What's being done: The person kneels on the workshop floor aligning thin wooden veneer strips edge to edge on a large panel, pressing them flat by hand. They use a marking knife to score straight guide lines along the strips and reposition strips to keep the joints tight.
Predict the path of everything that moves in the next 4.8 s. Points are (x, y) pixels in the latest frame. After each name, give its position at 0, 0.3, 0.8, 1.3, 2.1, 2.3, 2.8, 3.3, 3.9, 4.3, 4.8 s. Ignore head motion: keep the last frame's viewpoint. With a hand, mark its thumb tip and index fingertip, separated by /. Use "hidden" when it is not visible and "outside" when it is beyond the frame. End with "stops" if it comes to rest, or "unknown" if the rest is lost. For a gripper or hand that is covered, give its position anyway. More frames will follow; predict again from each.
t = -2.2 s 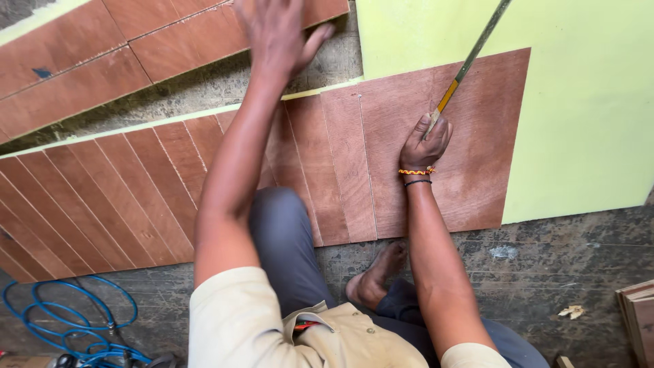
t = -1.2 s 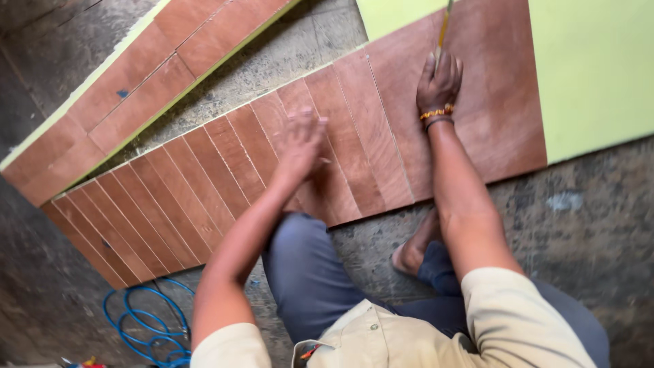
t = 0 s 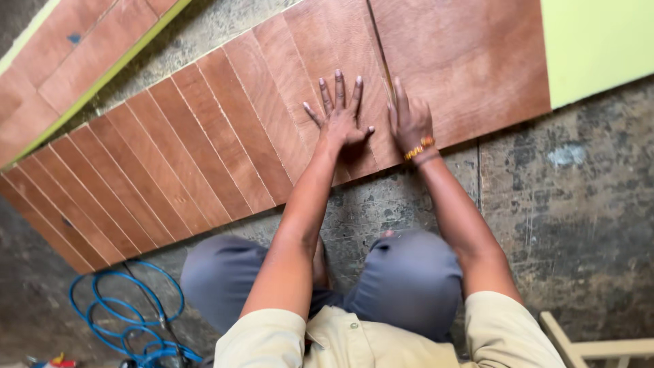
long blade knife with yellow taped handle: (381, 49) (370, 30) (366, 30) (364, 32) (370, 38) (377, 61) (395, 117) (414, 174) (434, 202) (384, 57) (365, 24)
left hand: (377, 136)/(359, 76) (375, 144)/(358, 80) (376, 145)/(358, 81) (376, 146)/(362, 81) (376, 148)/(363, 81) (375, 149)/(363, 82) (379, 146)/(361, 86) (378, 144)/(358, 90) (384, 153)/(358, 88) stops
right hand: (391, 104)/(399, 82) (378, 66)/(379, 42) (377, 66)/(376, 40) (379, 65)/(376, 38) (386, 70)/(382, 47) (389, 80)/(384, 57) (411, 164)/(411, 144) (420, 209)/(422, 195) (433, 240)/(442, 226) (396, 95)/(393, 72) (381, 65)/(377, 38)

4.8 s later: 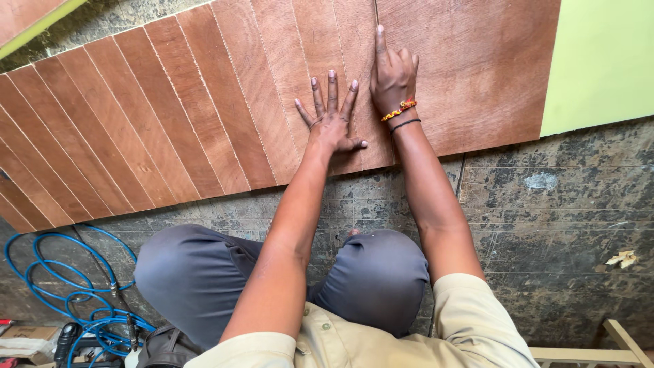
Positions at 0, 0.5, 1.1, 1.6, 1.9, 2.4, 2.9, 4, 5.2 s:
long blade knife with yellow taped handle: (376, 13) (379, 20) (396, 134) (405, 215) (405, 210) (405, 210) (405, 210) (431, 129) (331, 50)
large green foam sheet with plywood panel: (516, 70) (516, 70) (516, 70) (516, 70) (525, 104) (561, 98) (558, 136) stops
left hand: (366, 150)/(355, 82) (367, 151)/(355, 81) (369, 152)/(354, 81) (369, 152)/(353, 80) (369, 151)/(351, 78) (368, 149)/(352, 78) (368, 151)/(354, 79) (318, 172)/(302, 124) (337, 135)/(295, 92)
right hand: (382, 57)/(383, 27) (385, 59)/(384, 29) (395, 181)/(398, 160) (415, 218)/(420, 209) (500, 124)/(493, 127) (561, 117)/(552, 123) (560, 194)/(559, 200) (412, 182)/(416, 176) (344, 72)/(346, 50)

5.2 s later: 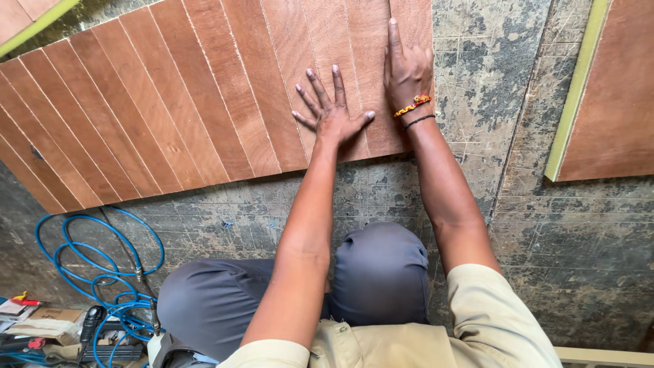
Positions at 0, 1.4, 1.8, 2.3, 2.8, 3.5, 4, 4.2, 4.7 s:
long blade knife with yellow taped handle: (390, 10) (400, 109) (406, 160) (407, 181) (413, 128) (390, 9) (391, 30) (393, 43) (405, 160)
right hand: (390, 45)/(396, 18) (404, 160)/(407, 142) (407, 198)/(409, 183) (403, 220)/(412, 206) (413, 197)/(421, 181) (393, 45)/(397, 20) (400, 75)/(399, 44) (404, 83)/(399, 53) (405, 202)/(411, 186)

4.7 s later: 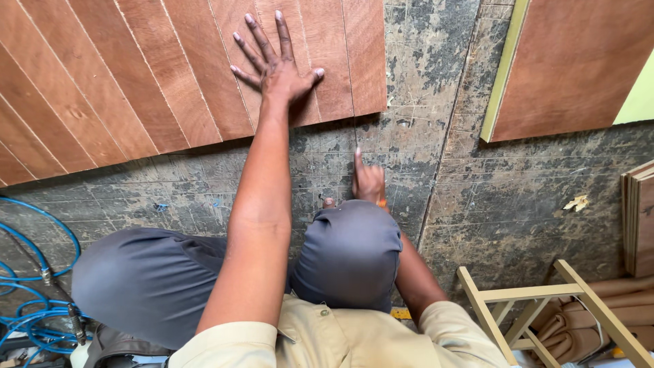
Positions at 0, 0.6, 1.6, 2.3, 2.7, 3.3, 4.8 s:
long blade knife with yellow taped handle: (355, 121) (440, 80) outside outside outside outside outside
narrow foam-backed plywood strip: (366, 55) (366, 55) outside (465, 22) (446, 24) stops
left hand: (327, 75)/(274, 14) (326, 72)/(274, 10) (313, 78)/(262, 13) (277, 115)/(278, 68) (287, 87)/(285, 24) (297, 92)/(281, 18) (299, 92)/(285, 19)
right hand: (355, 169)/(360, 151) (381, 139)/(381, 136) (392, 42)/(401, 41) (439, 40)/(446, 47) (335, 27)/(340, 23) outside outside

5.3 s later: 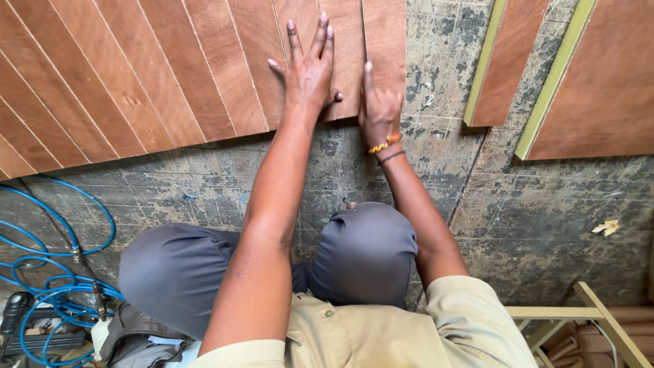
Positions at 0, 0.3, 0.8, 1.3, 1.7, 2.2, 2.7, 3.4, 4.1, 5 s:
long blade knife with yellow taped handle: (364, 33) (371, 103) (373, 146) (376, 162) outside outside outside (371, 153) (376, 150) (375, 146)
narrow foam-backed plywood strip: (385, 56) (385, 56) (385, 56) (385, 56) (385, 56) (385, 56) (385, 56) (385, 56) (414, 35) (452, 45)
left hand: (337, 97)/(330, 25) (339, 99)/(328, 30) (337, 96)/(331, 25) (338, 97)/(330, 21) (337, 93)/(329, 22) (337, 97)/(328, 24) (333, 91)/(328, 24) (336, 92)/(331, 21) (341, 97)/(328, 21) (332, 94)/(314, 20)
right hand: (370, 89)/(371, 63) (373, 150)/(376, 130) (365, 199)/(380, 182) (376, 240)/(386, 220) (366, 27)/(371, 1) outside (366, 62)/(366, 31) (372, 197)/(378, 180) (406, 72)/(423, 69) (356, 196)/(373, 188)

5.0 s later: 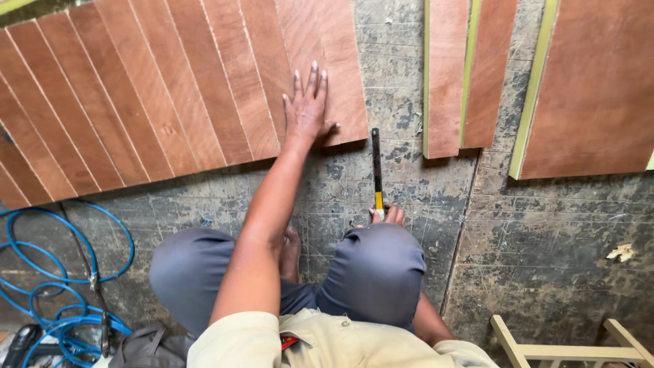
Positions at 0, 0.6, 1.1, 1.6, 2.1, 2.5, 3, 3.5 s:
long blade knife with yellow taped handle: (377, 172) (405, 175) (433, 44) (325, 27) hidden hidden hidden (325, 55)
left hand: (337, 127)/(321, 69) (312, 106)/(261, 59) (307, 86)/(246, 48) (307, 88)/(246, 50) stops
right hand: (362, 220)/(377, 213) (408, 217)/(410, 220) (420, 110)/(427, 100) (334, 67)/(335, 42) (325, 45)/(324, 17) (329, 50)/(324, 23) (332, 68)/(326, 34) (335, 88)/(330, 59)

